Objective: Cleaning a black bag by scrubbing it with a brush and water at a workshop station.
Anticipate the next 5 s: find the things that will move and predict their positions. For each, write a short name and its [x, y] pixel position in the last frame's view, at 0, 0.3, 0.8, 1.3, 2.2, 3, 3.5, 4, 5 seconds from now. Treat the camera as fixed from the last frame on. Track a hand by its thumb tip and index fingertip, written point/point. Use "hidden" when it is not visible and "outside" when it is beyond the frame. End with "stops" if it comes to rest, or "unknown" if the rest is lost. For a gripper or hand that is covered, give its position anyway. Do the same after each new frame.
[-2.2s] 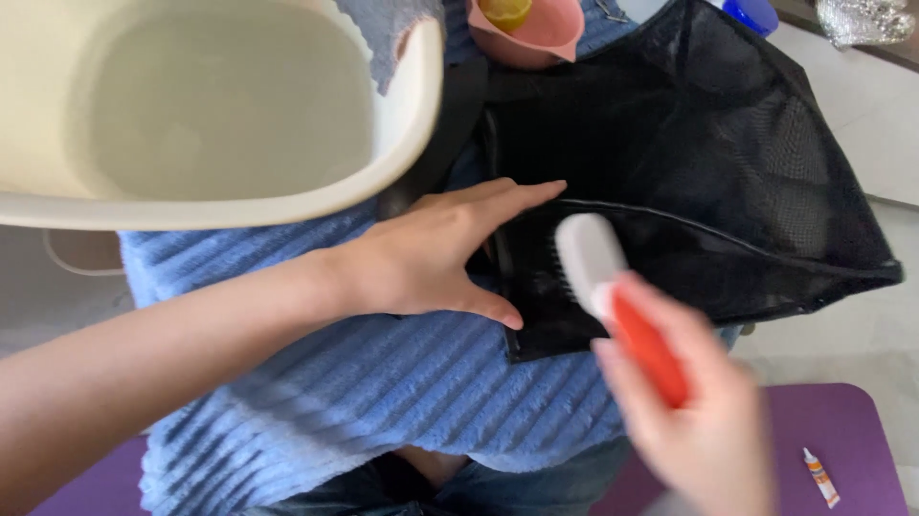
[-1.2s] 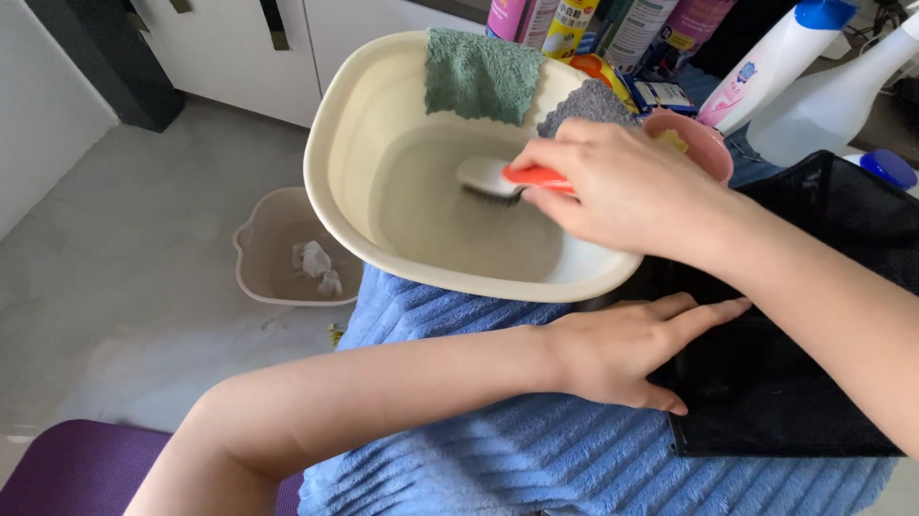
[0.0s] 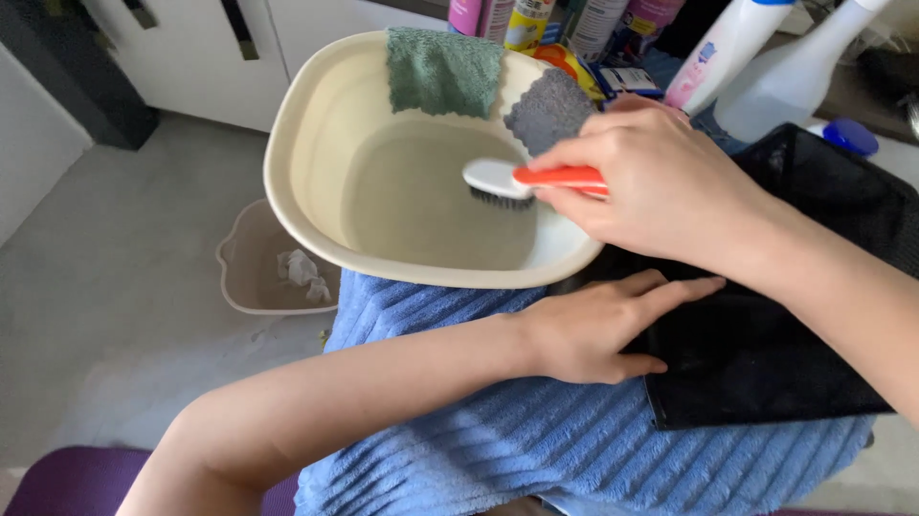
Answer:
red and white scrub brush: [528, 181] [529, 131] outside [754, 390] [746, 389] [724, 372] [777, 392] [745, 375] [769, 416]
black mesh tote bag: [768, 322] [803, 316] [789, 305] [829, 297] [823, 291] [812, 287] [808, 287] stops
left hand: [659, 371]/[715, 276] [697, 351]/[717, 291] [740, 300]/[680, 310] [726, 295]/[676, 308] [722, 293]/[663, 307] [725, 305]/[667, 316] [718, 302]/[660, 312] [716, 310]/[683, 321] [693, 321]/[725, 335]
right hand: [546, 176]/[521, 153] [550, 169]/[535, 150] outside [766, 415]/[786, 390] [751, 413]/[762, 377] [738, 406]/[744, 368] [783, 419]/[779, 382] [749, 410]/[756, 370] [780, 449]/[763, 409]

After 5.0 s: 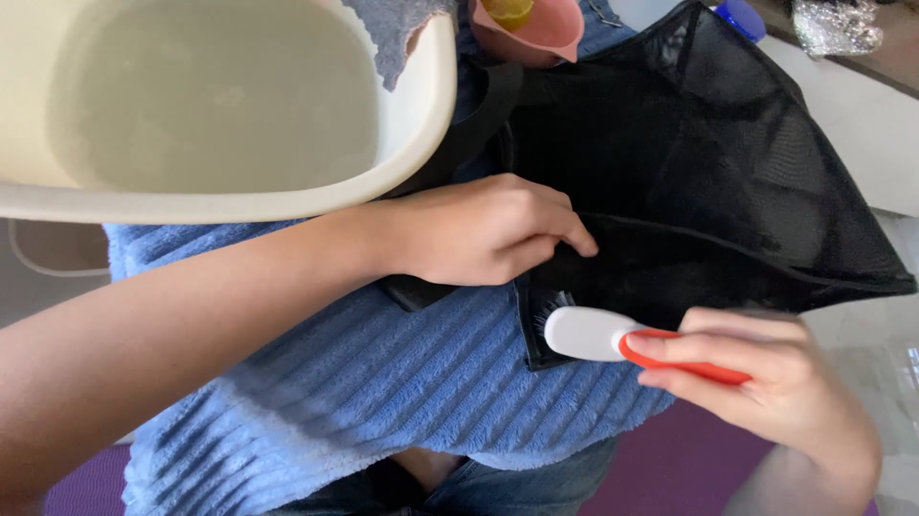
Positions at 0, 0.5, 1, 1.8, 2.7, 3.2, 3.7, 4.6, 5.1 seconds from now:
red and white scrub brush: [632, 344] [606, 308] [627, 330] [607, 334] [653, 325] [711, 299] [683, 328] [683, 325] [665, 317]
left hand: [554, 244]/[589, 258] [540, 249]/[603, 234] [539, 245]/[602, 235] [543, 250]/[604, 247] [544, 251]/[604, 248] [543, 252]/[603, 247] [544, 253]/[602, 247] [546, 253]/[605, 239] [667, 228]/[612, 241]
right hand: [641, 376]/[626, 337] [628, 336]/[604, 301] [652, 354]/[621, 314] [648, 372]/[622, 335] [674, 364]/[665, 322] [710, 341]/[711, 302] [700, 355]/[697, 316] [686, 354]/[686, 318] [663, 346]/[668, 305]

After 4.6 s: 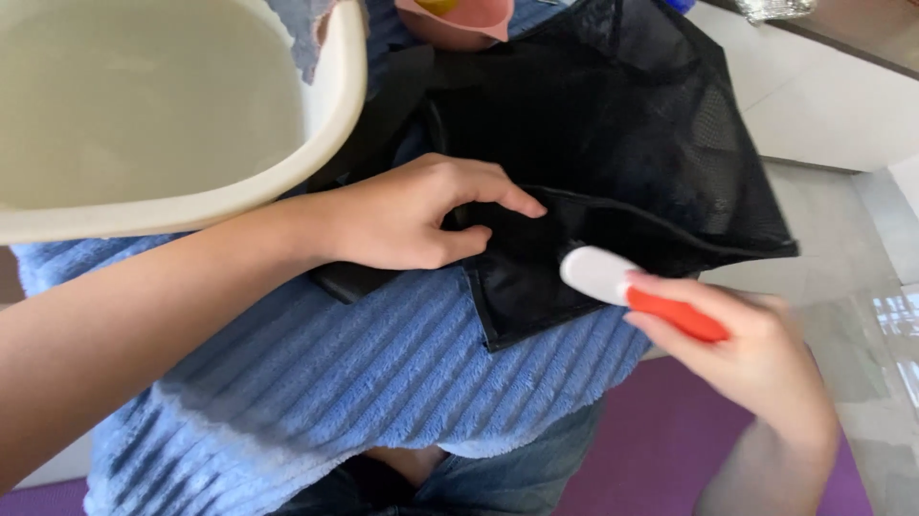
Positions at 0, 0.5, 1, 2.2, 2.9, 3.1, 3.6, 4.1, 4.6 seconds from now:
red and white scrub brush: [632, 290] [613, 284] [553, 280] [618, 253] [623, 255] [621, 288] [619, 279] [658, 268] [661, 279]
black mesh tote bag: [603, 165] [599, 159] [600, 166] [587, 160] [584, 155] [576, 159] [577, 139] [591, 176] [587, 179]
left hand: [487, 230]/[543, 211] [602, 195]/[554, 213] [579, 177]/[507, 186] [561, 176]/[510, 204] [564, 176]/[505, 196] [561, 184]/[510, 210] [623, 225]/[602, 208] [643, 172]/[621, 215] [631, 176]/[624, 210]
right hand: [637, 318]/[634, 283] [614, 312]/[614, 272] [566, 303]/[566, 270] [596, 287]/[621, 247] [606, 298]/[623, 247] [619, 318]/[632, 268] [609, 303]/[623, 256] [638, 292]/[673, 260] [656, 303]/[672, 255]

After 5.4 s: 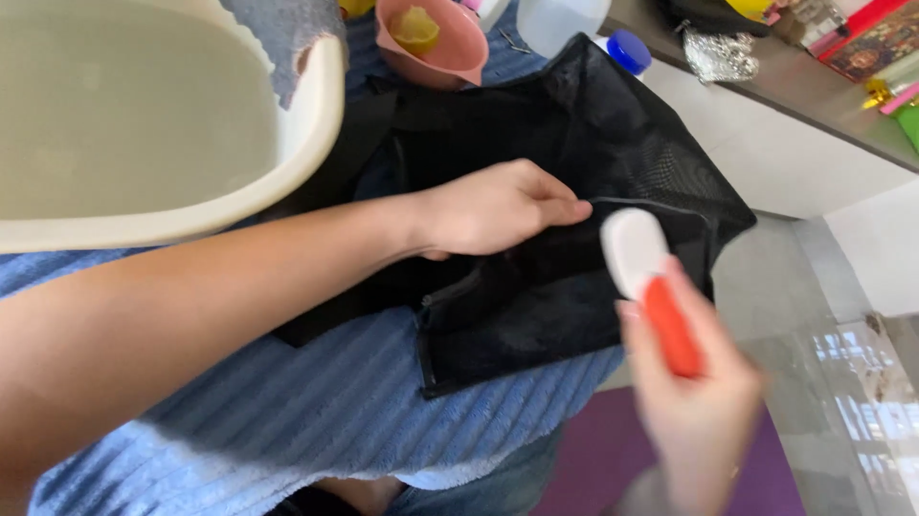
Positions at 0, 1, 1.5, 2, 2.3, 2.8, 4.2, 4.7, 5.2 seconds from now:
red and white scrub brush: [650, 290] [653, 322] [589, 325] [614, 328] [663, 293] [644, 265] [649, 293] outside outside
black mesh tote bag: [553, 222] [540, 221] [539, 207] [538, 233] [567, 237] [573, 220] [597, 198] [813, 148] outside
left hand: [588, 207]/[567, 242] [574, 224]/[536, 250] [577, 257]/[607, 237] [717, 246]/[686, 235] [704, 143]/[642, 177] [654, 122]/[685, 144] [643, 127]/[676, 117] outside outside
right hand: [617, 317]/[654, 277] [631, 355]/[651, 316] [576, 341]/[595, 308] [603, 349]/[628, 310] [641, 308]/[697, 277] [617, 285]/[672, 255] [620, 312]/[677, 280] outside [905, 269]/outside

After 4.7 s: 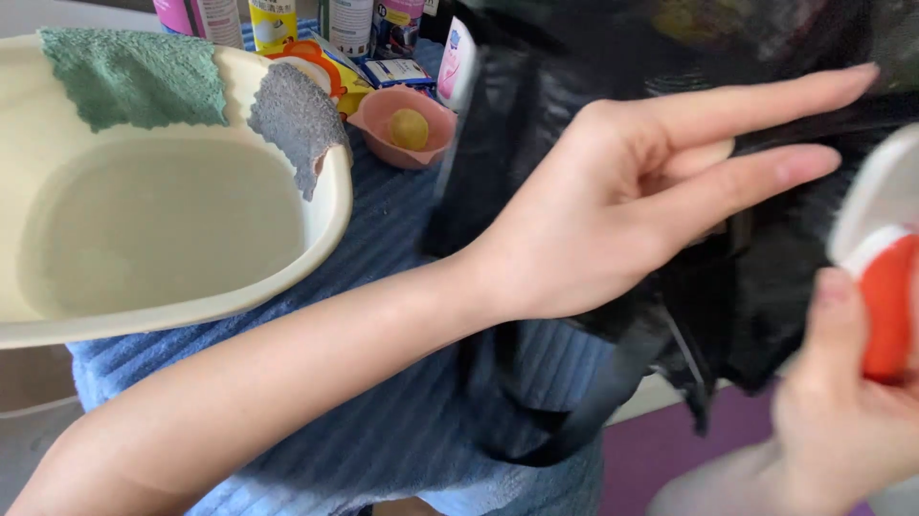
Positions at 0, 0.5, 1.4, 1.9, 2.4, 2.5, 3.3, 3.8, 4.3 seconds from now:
red and white scrub brush: [882, 255] [850, 224] [589, 358] [517, 370] [466, 365] [474, 403] [505, 382] [543, 385] [538, 371]
black mesh tote bag: [661, 186] [781, 129] [491, 252] [492, 280] [490, 298] [493, 300] [481, 301] [487, 302] [490, 301]
left hand: [806, 176]/[859, 74] [707, 159]/[749, 83] [510, 269]/[435, 311] [426, 296]/[359, 363] [402, 315]/[368, 376] [401, 317]/[365, 375] [397, 322]/[356, 380] [407, 334]/[380, 372] [403, 330]/[387, 359]
right hand: [845, 274]/[903, 266] [813, 254]/[901, 225] [599, 364]/[604, 341] [520, 369]/[522, 348] [474, 377]/[467, 347] [484, 418]/[462, 373] [513, 405]/[501, 364] [547, 403]/[545, 362] [533, 389]/[544, 354]

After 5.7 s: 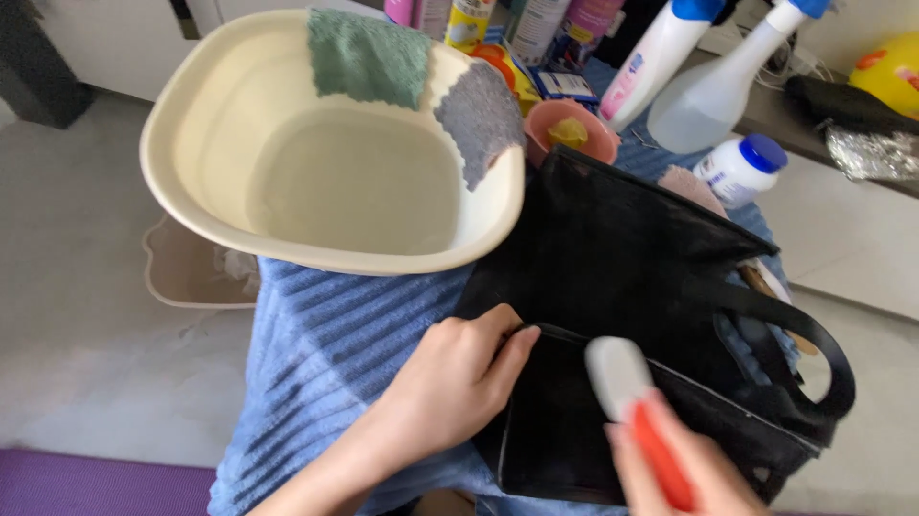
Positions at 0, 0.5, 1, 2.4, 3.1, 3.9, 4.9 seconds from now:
red and white scrub brush: [640, 413] [579, 441] [603, 430] [670, 435] [659, 452] outside hidden
black mesh tote bag: [632, 322] [633, 332] [634, 336] [622, 337] [623, 334] [644, 356] outside
left hand: [535, 332]/[511, 355] [529, 332]/[506, 356] [546, 352]/[526, 342] [595, 346]/[564, 358] [596, 345]/[556, 355] [588, 452]/[568, 372] outside
right hand: [615, 435]/[637, 398] [566, 471]/[584, 418] [590, 453]/[605, 405] [690, 469]/[674, 420] [658, 487]/[660, 451] outside/[843, 456] unknown

